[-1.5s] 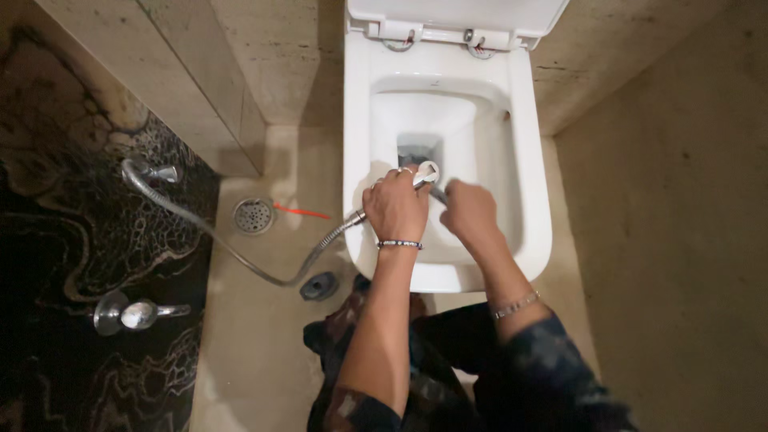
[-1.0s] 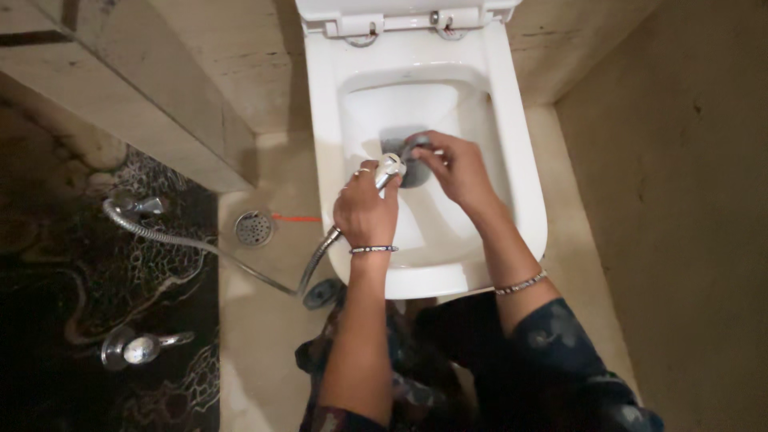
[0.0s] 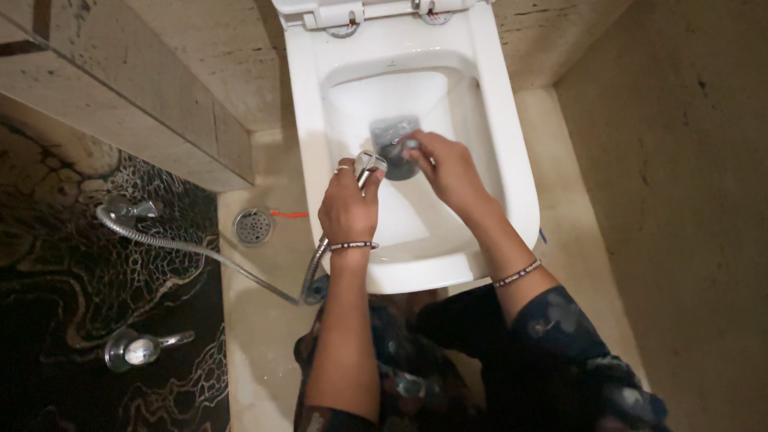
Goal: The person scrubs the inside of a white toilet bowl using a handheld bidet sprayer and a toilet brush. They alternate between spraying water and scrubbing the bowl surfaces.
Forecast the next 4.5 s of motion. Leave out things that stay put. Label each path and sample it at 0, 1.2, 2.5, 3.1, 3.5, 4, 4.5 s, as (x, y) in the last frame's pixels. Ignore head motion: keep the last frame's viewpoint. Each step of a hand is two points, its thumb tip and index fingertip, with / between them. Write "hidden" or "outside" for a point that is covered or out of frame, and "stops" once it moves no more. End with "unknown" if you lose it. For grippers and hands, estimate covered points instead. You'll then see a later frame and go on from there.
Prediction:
chrome bidet sprayer with hose: (364, 174) (335, 166) (335, 168) (338, 169) (334, 170) (327, 166) (328, 166)
gray toilet brush: (403, 146) (406, 167) (425, 149) (444, 143) (438, 154) (471, 143) (482, 139)
left hand: (380, 169)/(353, 162) (352, 163)/(324, 164) (356, 164)/(328, 169) (358, 165)/(331, 170) (355, 165)/(331, 169) (350, 162)/(324, 175) (349, 161)/(321, 173)
right hand: (401, 150)/(401, 139) (405, 178)/(399, 166) (424, 154)/(431, 151) (462, 132)/(463, 142) (435, 149)/(444, 153) (518, 121)/(497, 125) (537, 108)/(515, 121)

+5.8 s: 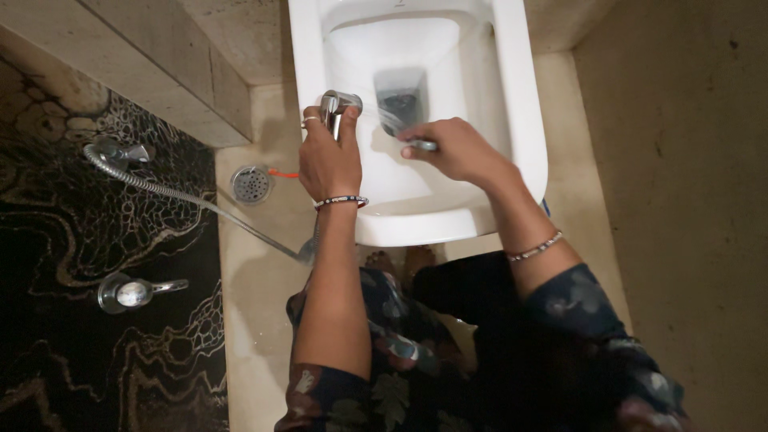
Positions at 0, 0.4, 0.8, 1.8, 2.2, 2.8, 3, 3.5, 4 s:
chrome bidet sprayer with hose: (332, 113) (339, 115) (351, 118) stops
gray toilet brush: (407, 134) (392, 128) (395, 122) (401, 124) (410, 107) (397, 106) (397, 114) stops
left hand: (352, 108)/(325, 116) (360, 112)/(332, 119) (370, 116)/(341, 122) stops
right hand: (407, 154)/(405, 138) (386, 148)/(381, 132) (388, 140)/(386, 126) (389, 140)/(387, 129) (402, 117)/(408, 104) (395, 113)/(396, 103) (394, 135)/(395, 123) (389, 145)/(386, 134) (391, 147)/(386, 137)

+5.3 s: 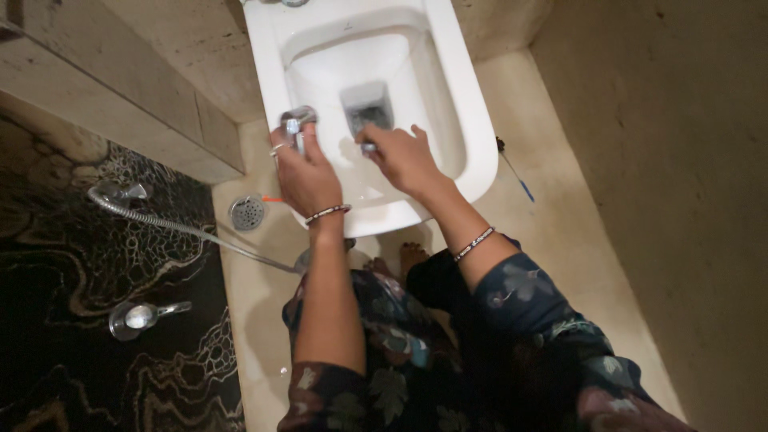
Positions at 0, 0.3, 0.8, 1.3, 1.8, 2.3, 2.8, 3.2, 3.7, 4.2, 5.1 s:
chrome bidet sprayer with hose: (294, 128) (249, 143) (228, 159) (221, 157) (224, 155) (194, 174) (182, 179) (184, 180) (194, 172) (207, 160) (214, 154)
left hand: (308, 123)/(283, 121) (266, 137)/(239, 143) (245, 155)/(223, 160) (240, 153)/(221, 162) (241, 152)/(223, 156) (206, 169)/(188, 175) (192, 176)/(178, 185) (191, 178)/(189, 181) (199, 169)/(200, 169) (217, 158)/(211, 159) (219, 155)/(217, 154)
right hand: (367, 152)/(362, 142) (368, 160)/(360, 151) (366, 166)/(355, 158) (363, 153)/(355, 144) stops

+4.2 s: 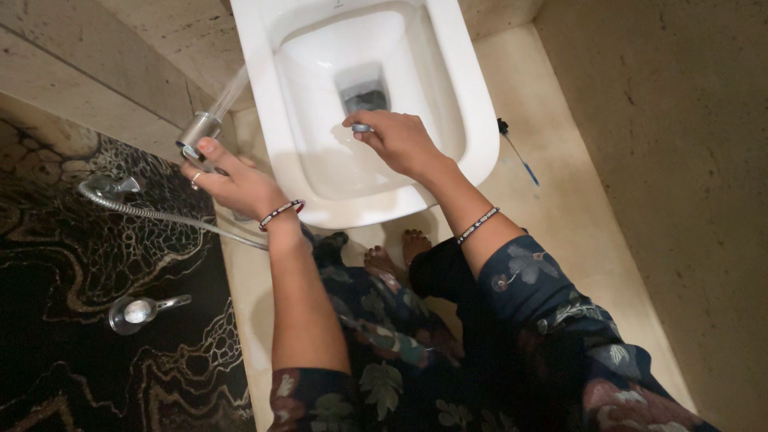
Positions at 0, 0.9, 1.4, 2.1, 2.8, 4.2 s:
chrome bidet sprayer with hose: (193, 145) (201, 138) (213, 134) (221, 127) (243, 123) (239, 121)
left hand: (203, 143)/(199, 144) (205, 140)/(205, 138) (217, 130)/(221, 128) (224, 128)/(223, 127) (247, 120)/(249, 117) (242, 119)/(242, 116)

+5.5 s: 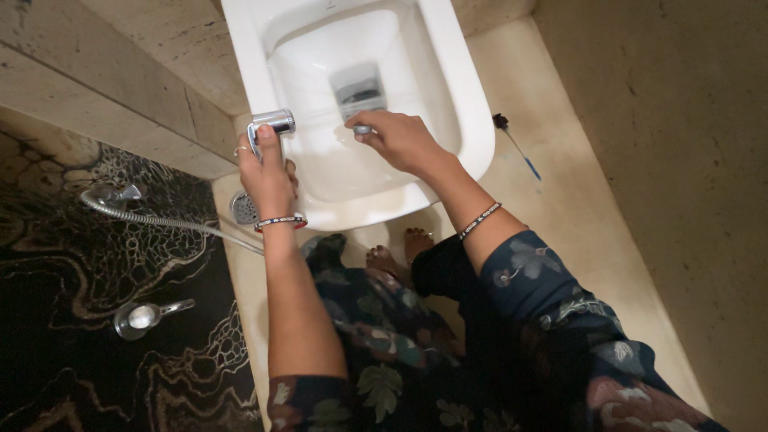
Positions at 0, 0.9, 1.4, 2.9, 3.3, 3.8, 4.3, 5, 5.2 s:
chrome bidet sprayer with hose: (260, 131) (283, 138) (290, 165) (188, 154) (195, 150) (215, 140) stops
gray toilet brush: (362, 118) (373, 108) (375, 107) (377, 112) (375, 111) (399, 84) (367, 114) (379, 81) (372, 76)
left hand: (263, 124)/(271, 135) (289, 129)/(295, 144) (303, 157)/(296, 173) (200, 150)/(189, 163) (205, 148)/(194, 158) (227, 139)/(220, 150) (229, 134)/(224, 149) (229, 135)/(213, 145) (227, 135)/(214, 145)
right hand: (359, 138)/(351, 126) (370, 119)/(365, 106) (370, 116)/(368, 105) (370, 125)/(369, 112) (367, 122)/(367, 109) (425, 45)/(416, 49) (419, 113)/(399, 96) (427, 67)/(404, 65) (401, 75)/(383, 72)

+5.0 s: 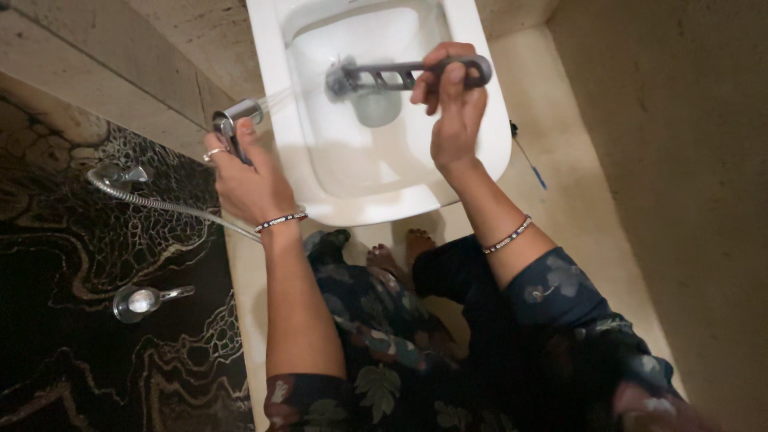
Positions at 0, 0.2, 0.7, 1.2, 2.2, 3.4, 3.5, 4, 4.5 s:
gray toilet brush: (404, 77) (396, 71) (398, 79) (395, 86) (360, 105) (342, 112) (353, 104) (397, 80) (420, 70)
right hand: (456, 67)/(430, 63) (428, 73)/(407, 68) (414, 63)/(396, 82) (398, 76)/(389, 96) (342, 136)/(332, 122) (346, 157)/(336, 151) (353, 142)/(344, 137) (388, 95)/(385, 91) (413, 80)/(405, 73)

